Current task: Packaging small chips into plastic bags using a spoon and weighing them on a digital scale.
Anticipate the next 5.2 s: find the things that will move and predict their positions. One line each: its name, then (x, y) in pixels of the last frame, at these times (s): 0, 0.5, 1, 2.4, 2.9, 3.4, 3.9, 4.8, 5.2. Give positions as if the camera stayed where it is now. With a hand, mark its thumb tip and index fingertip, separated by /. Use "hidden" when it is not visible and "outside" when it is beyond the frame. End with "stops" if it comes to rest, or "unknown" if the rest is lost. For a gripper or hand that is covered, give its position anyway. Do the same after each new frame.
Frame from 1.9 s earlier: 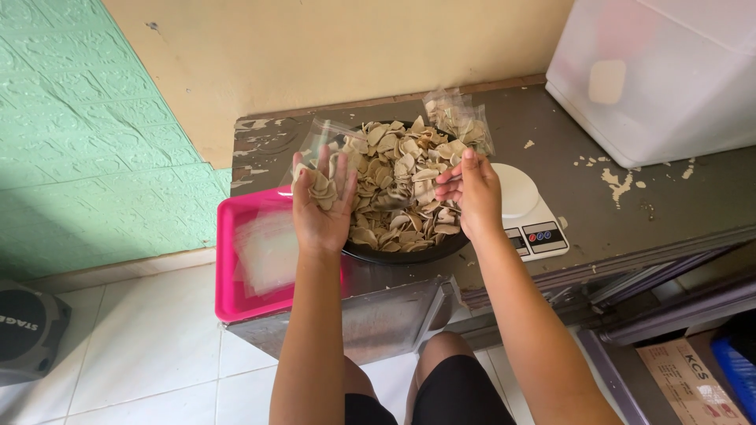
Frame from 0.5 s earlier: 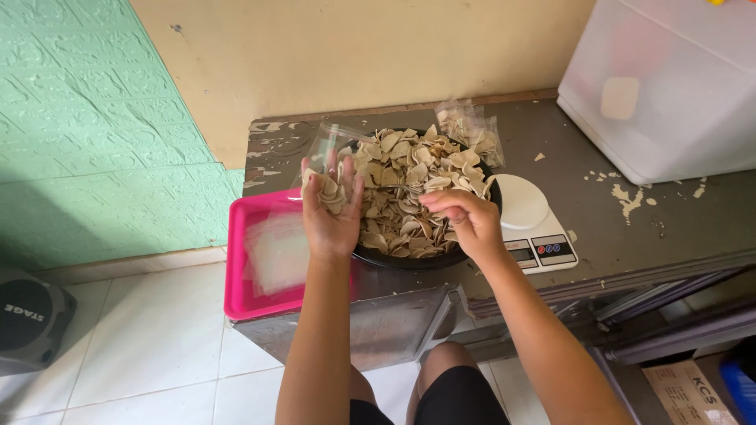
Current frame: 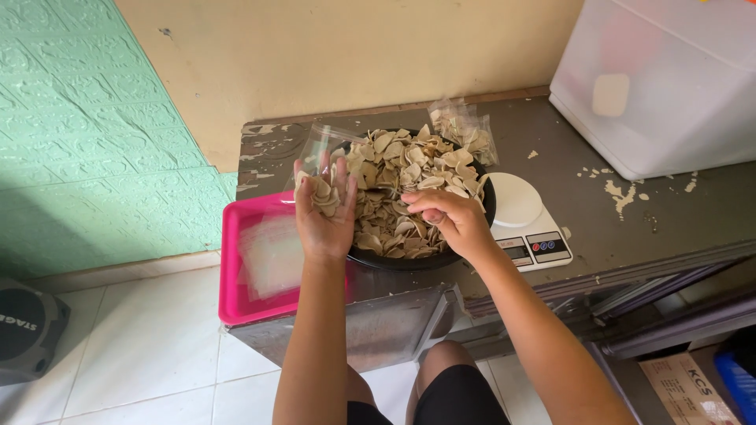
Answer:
metal spoon: (404, 194) (422, 190) (421, 204) (426, 125) (418, 121) (376, 139) (378, 128) (438, 212) (438, 205)
left hand: (304, 178)/(296, 161) (303, 178)/(295, 161) (304, 178)/(294, 160) (311, 175)/(305, 157) (316, 175)/(315, 153) (308, 174)/(313, 155) (300, 176)/(310, 157) (292, 183)/(290, 165) (291, 183)/(291, 164)
right hand: (423, 213)/(412, 210) (466, 172)/(444, 181) (449, 167)/(435, 183) (464, 91)/(451, 104) (455, 82)/(443, 96) (401, 90)/(392, 107) (404, 79)/(396, 96) (496, 159)/(466, 172) (473, 161)/(454, 180)

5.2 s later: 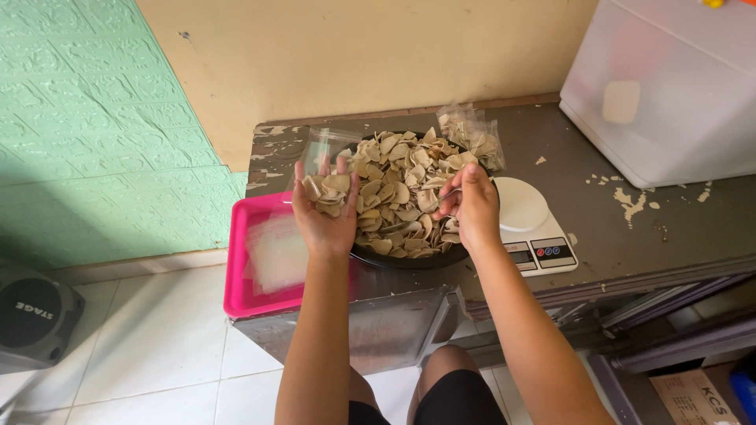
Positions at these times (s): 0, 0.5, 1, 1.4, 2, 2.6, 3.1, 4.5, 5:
metal spoon: (439, 208) (415, 202) (410, 202) (411, 203) (416, 203) (436, 173) (400, 125) (431, 179) (428, 205)
left hand: (296, 182)/(296, 164) (297, 179)/(299, 163) (296, 180)/(299, 163) (296, 180)/(298, 163) (298, 180)/(299, 163) (298, 177)/(302, 160) (305, 173)/(317, 152) (297, 178)/(303, 161) (296, 178)/(302, 160)
right hand: (476, 164)/(456, 183) (446, 171)/(437, 188) (441, 174)/(426, 186) (446, 174)/(431, 180) (449, 175)/(436, 182) (486, 145)/(472, 148) (446, 91)/(431, 96) (486, 158)/(465, 170) (489, 166)/(469, 178)

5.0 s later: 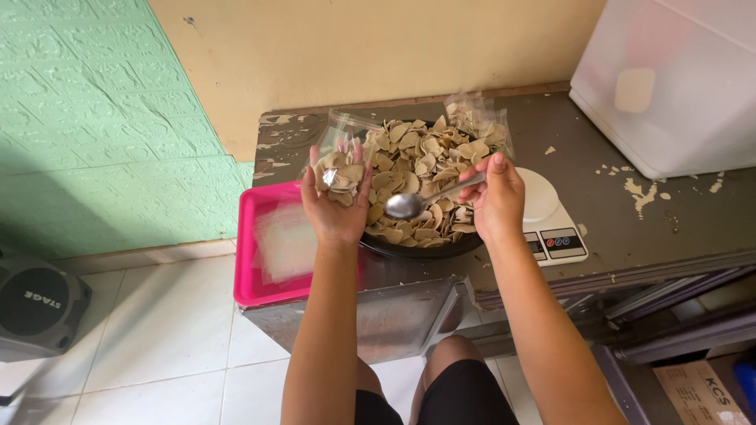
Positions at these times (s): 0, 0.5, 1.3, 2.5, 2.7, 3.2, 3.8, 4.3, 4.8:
metal spoon: (441, 194) (440, 194) (439, 205) (431, 180) (434, 180) (442, 120) (384, 122) (394, 112) (437, 193)
right hand: (504, 154)/(482, 167) (492, 158)/(473, 171) (485, 158)/(471, 172) (476, 160)/(464, 163) (485, 160)/(472, 162) (513, 93)/(498, 95) (418, 86)/(409, 94) (434, 81)/(424, 85) (494, 150)/(479, 159)

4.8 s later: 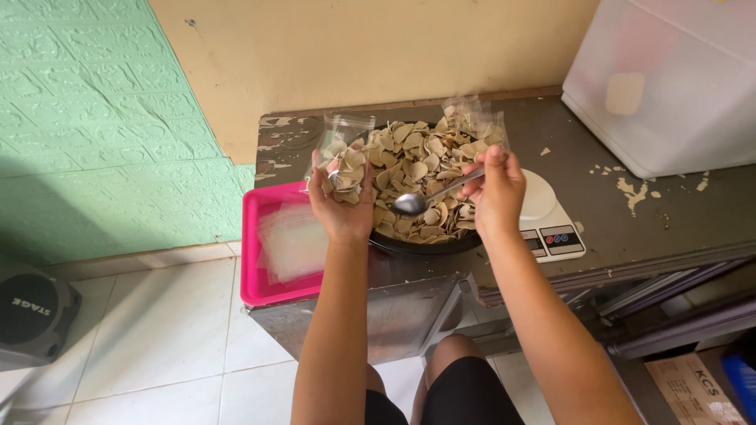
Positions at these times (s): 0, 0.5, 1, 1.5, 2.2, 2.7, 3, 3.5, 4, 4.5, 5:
metal spoon: (445, 190) (429, 191) (426, 197) (443, 184) (438, 199) (423, 195) (422, 193) (426, 190) (424, 191) (429, 189) (430, 191)
right hand: (501, 148)/(486, 157) (465, 162)/(452, 172) (470, 164)/(454, 172) (497, 165)/(479, 167) (482, 166)/(468, 177) (465, 167)/(452, 176) (460, 170)/(446, 176) (467, 166)/(455, 170) (463, 166)/(452, 171) (473, 166)/(460, 168) (473, 167)/(457, 169)

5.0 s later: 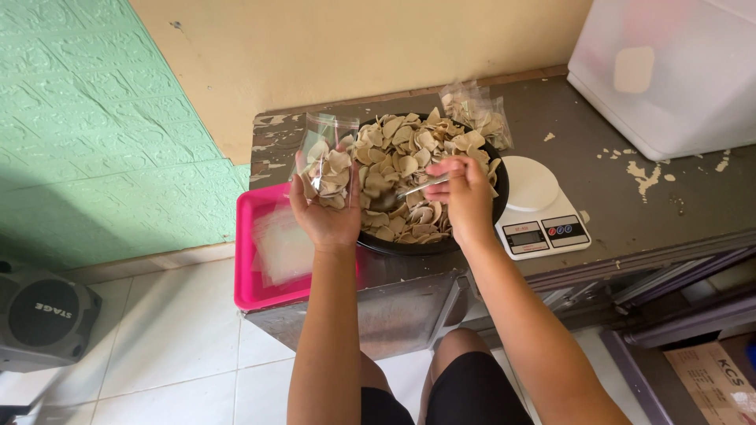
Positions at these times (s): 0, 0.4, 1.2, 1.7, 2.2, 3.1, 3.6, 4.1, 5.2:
metal spoon: (418, 188) (413, 188) (416, 184) (417, 181) (425, 172) (373, 129) (365, 122) (437, 128) (413, 193)
right hand: (461, 161)/(445, 163) (455, 161)/(443, 167) (461, 159)/(450, 165) (459, 161)/(448, 164) (480, 158)/(466, 160) (417, 97)/(408, 102) (404, 101)/(396, 104) (514, 109)/(493, 110) (437, 169)/(432, 178)

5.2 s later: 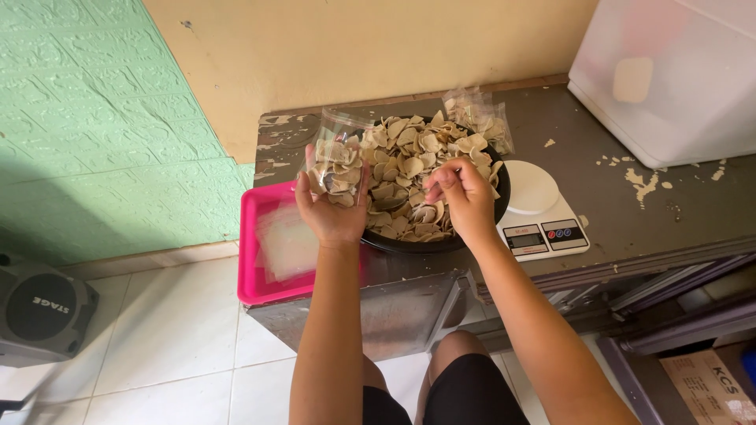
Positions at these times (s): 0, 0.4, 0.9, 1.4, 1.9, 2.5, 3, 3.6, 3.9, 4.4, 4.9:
metal spoon: (418, 191) (417, 194) (418, 190) (418, 189) (417, 190) (411, 195) (418, 188) (421, 186) (429, 178) (451, 135) (391, 127)
right hand: (442, 168)/(438, 177) (437, 176)/(434, 182) (454, 163)/(441, 177) (457, 160)/(446, 172) (446, 167)/(439, 177) (426, 182)/(424, 190) (451, 168)/(443, 170) (464, 165)/(454, 167) (482, 162)/(471, 162) (510, 125)/(498, 121) (441, 101)/(430, 101)

